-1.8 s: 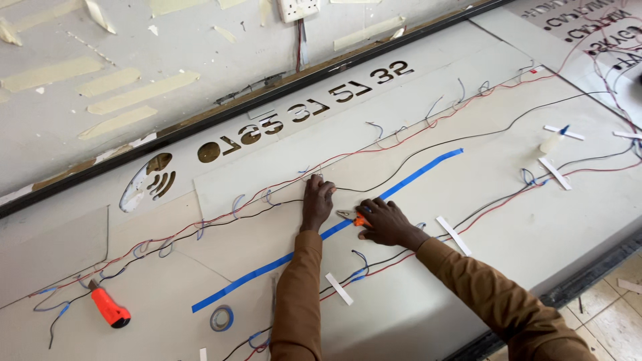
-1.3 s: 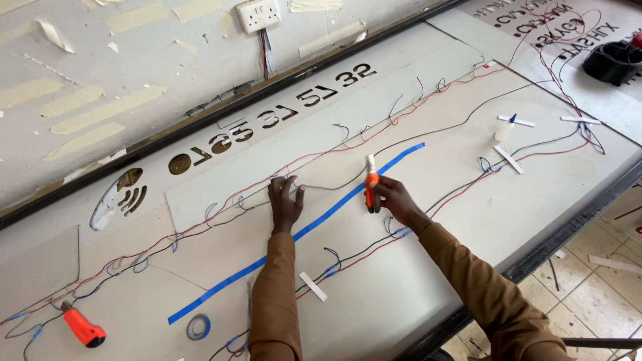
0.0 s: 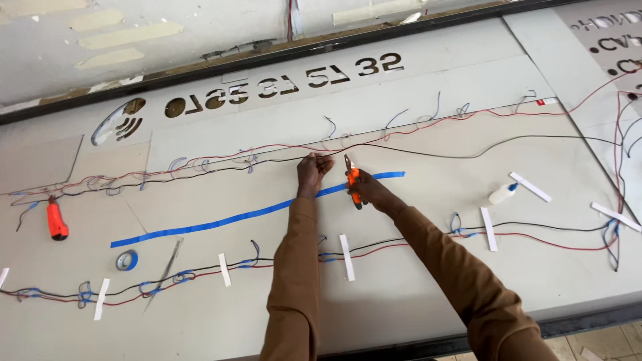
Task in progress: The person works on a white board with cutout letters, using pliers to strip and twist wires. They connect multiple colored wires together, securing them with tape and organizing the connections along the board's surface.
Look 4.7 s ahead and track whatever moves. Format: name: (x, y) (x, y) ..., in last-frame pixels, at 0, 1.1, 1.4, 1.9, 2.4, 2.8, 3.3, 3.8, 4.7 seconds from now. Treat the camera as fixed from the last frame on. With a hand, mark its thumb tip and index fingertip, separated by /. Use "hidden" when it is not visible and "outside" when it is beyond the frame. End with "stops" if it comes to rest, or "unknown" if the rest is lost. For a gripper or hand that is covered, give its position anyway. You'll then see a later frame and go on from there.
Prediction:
orange-handled pliers: (352, 178) (327, 153) (326, 155) (325, 155) (319, 163) (324, 162) (335, 172) (315, 165) (315, 165)
long black wire: (323, 154) (321, 150) (320, 147) (323, 151) (319, 160) (312, 160) (320, 140) stops
left hand: (313, 148)/(325, 149) (309, 141)/(317, 139) (303, 140)/(311, 132) (301, 139)/(310, 130) (300, 157)/(301, 149) (307, 155)/(309, 159) (320, 141)/(324, 132) (315, 136)/(319, 133) (322, 140)/(327, 139)
right hand: (342, 193)/(341, 180) (320, 167)/(324, 162) (321, 168)/(322, 160) (324, 171)/(325, 164) (325, 173)/(328, 159) (329, 180)/(330, 163) (344, 193)/(341, 176) (316, 131)/(334, 113) (331, 143)/(332, 141)

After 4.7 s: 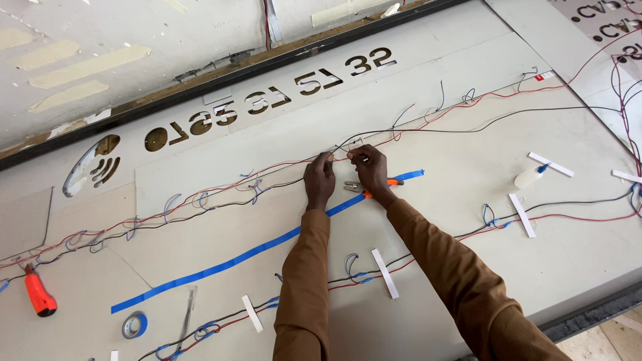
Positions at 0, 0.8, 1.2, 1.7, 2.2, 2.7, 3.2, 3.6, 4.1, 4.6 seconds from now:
left hand: (334, 149)/(338, 147) (344, 154)/(347, 156) (345, 158)/(338, 156) (344, 153)/(339, 149) (344, 154)/(345, 147) (344, 155)/(348, 154) stops
right hand: (344, 151)/(344, 149) (335, 153)/(332, 154) (334, 147)/(334, 149) (335, 149)/(336, 151) (341, 152)/(340, 154) (341, 154)/(338, 149) (332, 165)/(336, 161) (332, 163)/(335, 160) (339, 161)/(340, 162) (347, 177)/(339, 162)

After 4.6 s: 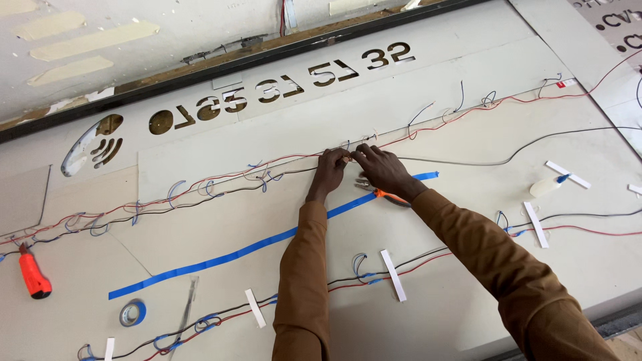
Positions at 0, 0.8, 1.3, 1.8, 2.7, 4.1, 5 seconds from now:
right hand: (360, 177)/(353, 160) (359, 153)/(357, 152) (347, 152)/(349, 154) (350, 165)/(348, 154) (351, 147)/(349, 137) (343, 148)/(341, 156) (347, 160)/(344, 168)

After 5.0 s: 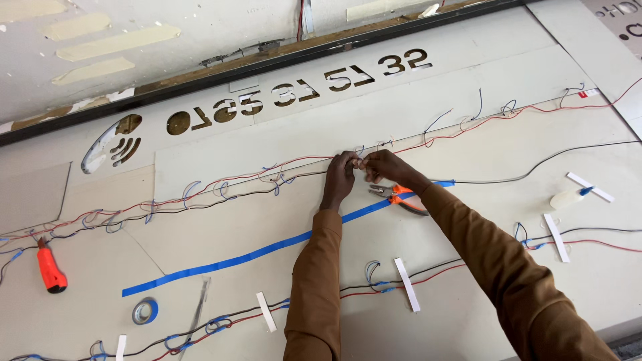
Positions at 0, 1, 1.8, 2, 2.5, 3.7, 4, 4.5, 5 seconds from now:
orange-handled pliers: (395, 196) (395, 196) (396, 195) (396, 199) (446, 184) (435, 180) (421, 175) (414, 164) (406, 165)
long black wire: (360, 162) (357, 161) (366, 169) (364, 167) (369, 172) (396, 161) (396, 159) (388, 162) (395, 159)
left hand: (359, 156)/(365, 156) (356, 156)/(362, 153) (375, 165)/(376, 164) (374, 161)/(372, 161) (379, 173)/(365, 170) (395, 168)/(407, 156) (392, 164)/(403, 155) (380, 153)/(382, 153) (374, 150)/(381, 140)
right hand: (361, 166)/(357, 175) (358, 161)/(357, 158) (385, 194)/(386, 186) (389, 212)/(387, 189) (432, 177)/(424, 174) (419, 196)/(412, 191) (401, 188)/(399, 183) (397, 178)/(394, 169) (394, 180)/(386, 171)

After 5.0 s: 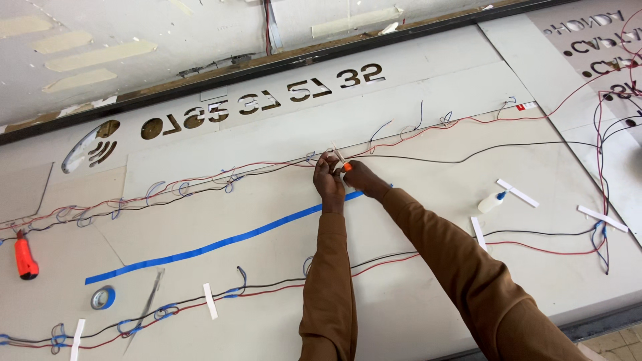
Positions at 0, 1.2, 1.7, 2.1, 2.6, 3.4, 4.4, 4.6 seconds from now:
orange-handled pliers: (346, 166) (352, 193) stops
long black wire: (337, 160) (330, 149) (337, 148) (337, 154) (341, 159) (339, 158) stops
left hand: (317, 152)/(324, 143) (333, 144)/(335, 141) (336, 145)/(338, 144) (337, 162)/(338, 152) (345, 157)/(342, 161) (345, 155)/(341, 158) (341, 152)/(348, 158) (343, 154)/(346, 160)
right hand: (339, 181)/(334, 172) (340, 196)/(331, 169) (355, 155)/(352, 158) (339, 154)/(338, 157) (342, 152)/(339, 152) (337, 151)/(334, 151) (344, 162)/(335, 160) (338, 160)/(339, 165)

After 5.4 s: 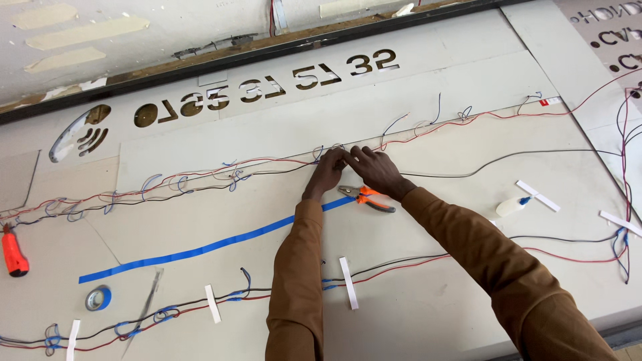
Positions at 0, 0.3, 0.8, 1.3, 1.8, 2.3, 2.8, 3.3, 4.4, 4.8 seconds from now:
right hand: (360, 168)/(345, 157) (345, 153)/(350, 160) (356, 177)/(349, 162) (348, 156)/(350, 162) (351, 162)/(350, 160) (352, 158)/(344, 169) (347, 161)/(349, 160) (343, 149)/(345, 153) (361, 152)/(360, 140) (353, 158)/(350, 157)

